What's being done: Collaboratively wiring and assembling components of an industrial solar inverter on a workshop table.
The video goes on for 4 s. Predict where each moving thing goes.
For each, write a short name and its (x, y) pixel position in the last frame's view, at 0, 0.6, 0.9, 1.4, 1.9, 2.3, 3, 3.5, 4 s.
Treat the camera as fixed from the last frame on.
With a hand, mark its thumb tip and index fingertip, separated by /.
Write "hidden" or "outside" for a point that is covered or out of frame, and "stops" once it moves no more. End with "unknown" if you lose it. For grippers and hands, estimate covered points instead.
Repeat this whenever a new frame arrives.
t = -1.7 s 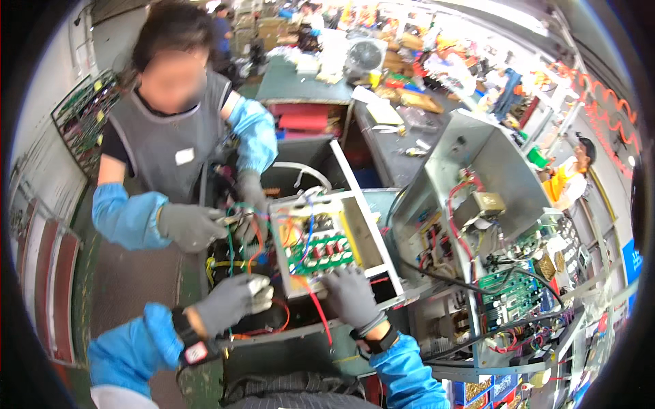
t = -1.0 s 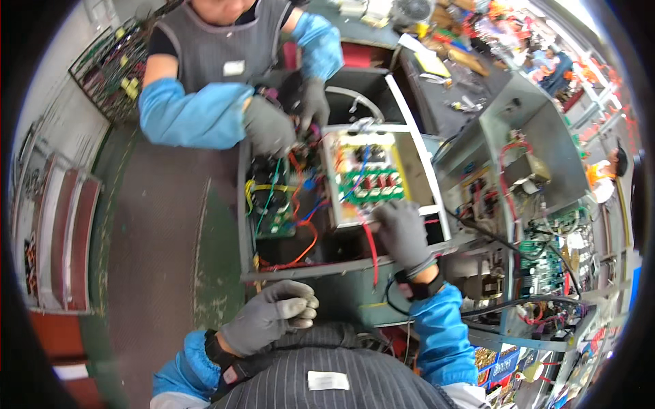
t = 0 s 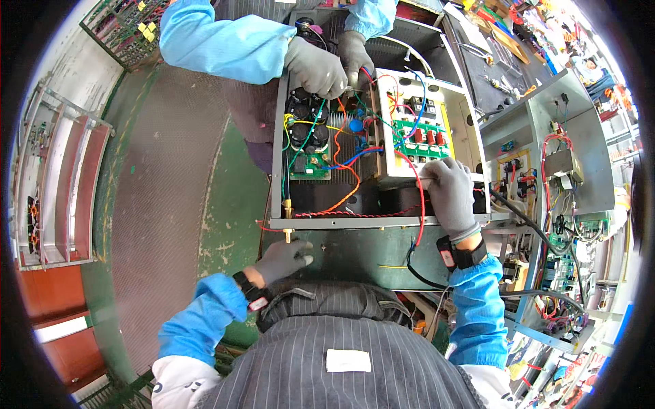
left hand: (311, 261)/(310, 245) (371, 133)/(360, 120) (374, 126)/(363, 115) (377, 135)/(361, 122) (380, 145)/(368, 104) (370, 153)/(362, 113) (311, 149)/(318, 134) (297, 137)/(318, 116) (297, 143)/(310, 133)

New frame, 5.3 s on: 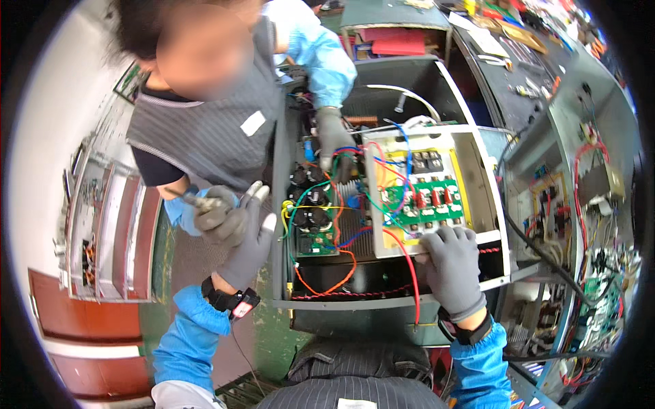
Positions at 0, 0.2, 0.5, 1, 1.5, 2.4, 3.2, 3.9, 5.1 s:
silver pneumatic screwdriver with orange coiled hose: hidden hidden hidden hidden hidden hidden hidden outside (252, 319)
left hand: (274, 220)/(267, 192) (273, 201)/(264, 183) (298, 202)/(306, 218) (306, 208)/(309, 195) (272, 225)/(274, 214) (343, 358)/(353, 340) outside (278, 395)/(285, 395) (232, 320)/(254, 336)
right hand: (422, 257)/(425, 241) (431, 255)/(434, 242) (445, 256)/(451, 234) (428, 403)/(440, 399) outside unknown

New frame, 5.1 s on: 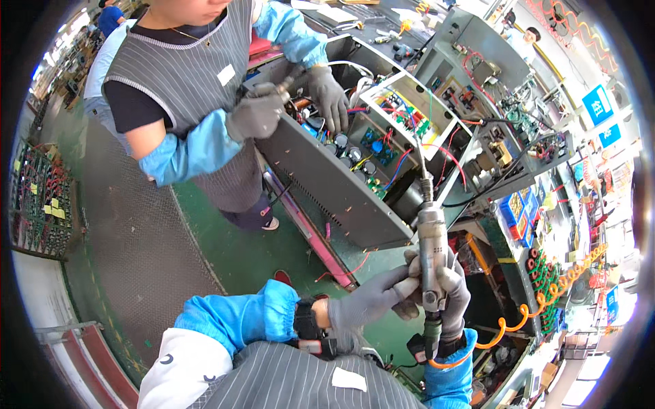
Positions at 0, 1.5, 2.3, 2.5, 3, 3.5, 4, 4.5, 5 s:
silver pneumatic screwdriver with orange coiled hose: (432, 251) (309, 282) (299, 272) (295, 269) (298, 266) (290, 289) (259, 255) (259, 257) (249, 236)
left hand: (414, 282)/(424, 282) (338, 248)/(340, 255) (338, 246)/(335, 250) (337, 243)/(335, 249) (340, 230)/(339, 240) (309, 209)/(314, 224) (270, 226)/(274, 225) (276, 220)/(279, 218) (274, 206)/(279, 204)
right hand: (446, 271)/(419, 251) (290, 285)/(307, 277) (290, 279)/(288, 270) (277, 264)/(296, 261) (281, 266)/(299, 261) (271, 290)/(287, 280) (241, 260)/(256, 254) (260, 274)/(247, 268) (233, 227)/(247, 222)

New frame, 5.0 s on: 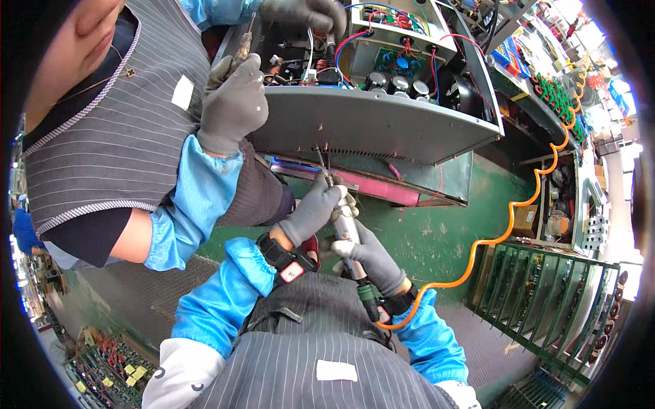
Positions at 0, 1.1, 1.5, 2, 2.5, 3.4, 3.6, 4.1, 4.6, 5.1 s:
silver pneumatic screwdriver with orange coiled hose: (348, 237) (323, 220) (316, 219) (329, 224) (420, 268) (502, 241) (492, 263) (424, 265) (397, 260) (386, 258)
left hand: (341, 189)/(341, 182) (330, 172)/(338, 167) (312, 126)/(328, 133) (314, 128)/(327, 133) (334, 187)/(342, 182) (388, 215)/(394, 216) (386, 222)/(392, 224) (397, 295)/(400, 298) (397, 302)/(398, 303) (385, 302)/(385, 302)
right hand: (337, 245)/(333, 227) (304, 234)/(316, 217) (296, 230)/(308, 214) (314, 240)/(320, 223) (412, 276)/(409, 267) (504, 253)/(496, 249) (492, 275)/(486, 269) (420, 272)/(421, 269) (388, 263)/(391, 263) (377, 259)/(379, 259)

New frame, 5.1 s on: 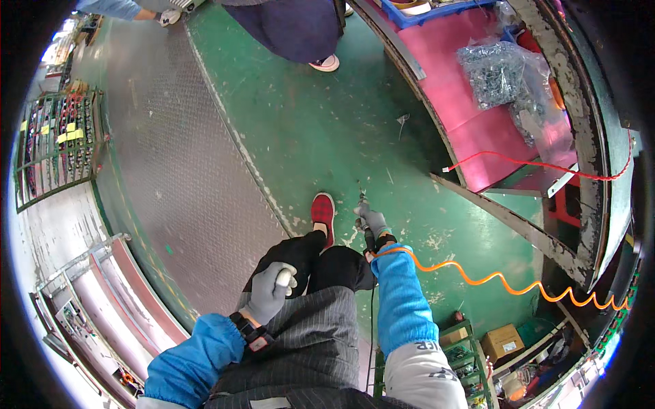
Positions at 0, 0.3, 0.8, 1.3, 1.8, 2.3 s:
silver pneumatic screwdriver with orange coiled hose: (365, 220) (364, 215) (382, 261) outside hidden hidden
left hand: (289, 272)/(292, 271) (287, 268)/(291, 267) (315, 263)/(320, 262) (426, 255)/(428, 278) (596, 157)/(598, 158) (594, 147)/(597, 118)
right hand: (355, 208)/(357, 211) (354, 205)/(357, 210) (370, 252)/(375, 251) outside unknown

